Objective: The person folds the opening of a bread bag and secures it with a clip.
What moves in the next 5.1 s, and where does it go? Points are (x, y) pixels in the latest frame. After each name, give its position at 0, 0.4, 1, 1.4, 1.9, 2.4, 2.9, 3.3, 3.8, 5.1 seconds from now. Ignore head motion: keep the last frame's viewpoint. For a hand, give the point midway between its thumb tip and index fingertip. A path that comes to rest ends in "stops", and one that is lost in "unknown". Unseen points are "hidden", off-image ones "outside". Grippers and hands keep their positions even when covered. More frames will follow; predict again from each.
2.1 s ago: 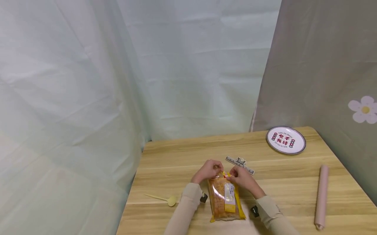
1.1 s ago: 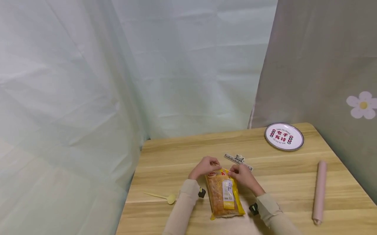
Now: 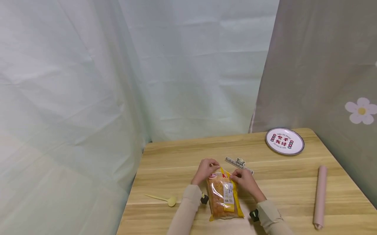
long silver metal clip: (239, 164) (239, 164) (239, 164) (240, 165) (239, 166) (239, 166) (238, 166) (239, 165) (239, 171) (234, 176)
right hand: (225, 178) (226, 174) (233, 158) (234, 158) (232, 162) (232, 163) (232, 160) (234, 163) (234, 169) (229, 173)

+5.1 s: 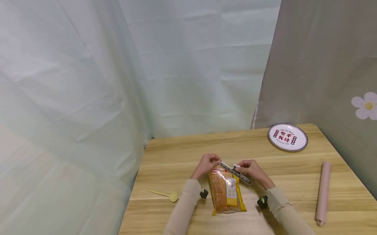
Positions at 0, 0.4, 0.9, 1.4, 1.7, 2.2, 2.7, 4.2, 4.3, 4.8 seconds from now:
left hand: (215, 162) (216, 162) (213, 161) (210, 163) (211, 164) (212, 164) (212, 164) (212, 166) stops

